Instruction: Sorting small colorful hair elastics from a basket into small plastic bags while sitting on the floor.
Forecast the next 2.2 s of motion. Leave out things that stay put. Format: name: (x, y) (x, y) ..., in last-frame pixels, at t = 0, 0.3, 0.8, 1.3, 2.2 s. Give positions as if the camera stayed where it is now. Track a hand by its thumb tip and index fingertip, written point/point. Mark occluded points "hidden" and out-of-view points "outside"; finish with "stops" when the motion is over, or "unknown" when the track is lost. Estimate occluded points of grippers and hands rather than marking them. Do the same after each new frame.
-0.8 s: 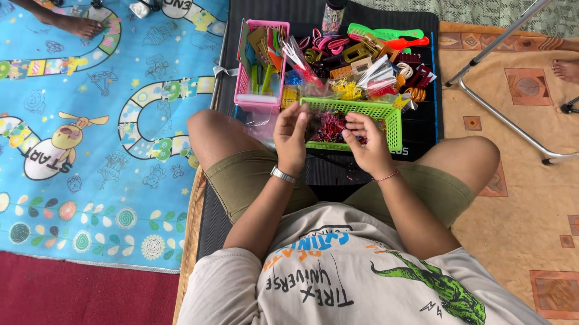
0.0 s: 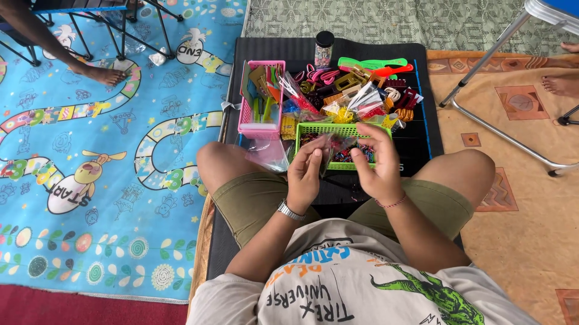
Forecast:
small clear plastic bag: (332, 146) (336, 150) (317, 144) (315, 143) (321, 144)
left hand: (317, 151)/(324, 143) (322, 157)/(327, 150) (301, 141)/(310, 137) (300, 138)/(308, 131) (306, 140)/(312, 132)
right hand: (352, 147)/(360, 124) (349, 167)/(348, 145) (367, 139)/(370, 114) (350, 149)/(349, 144) (359, 124)/(362, 117)

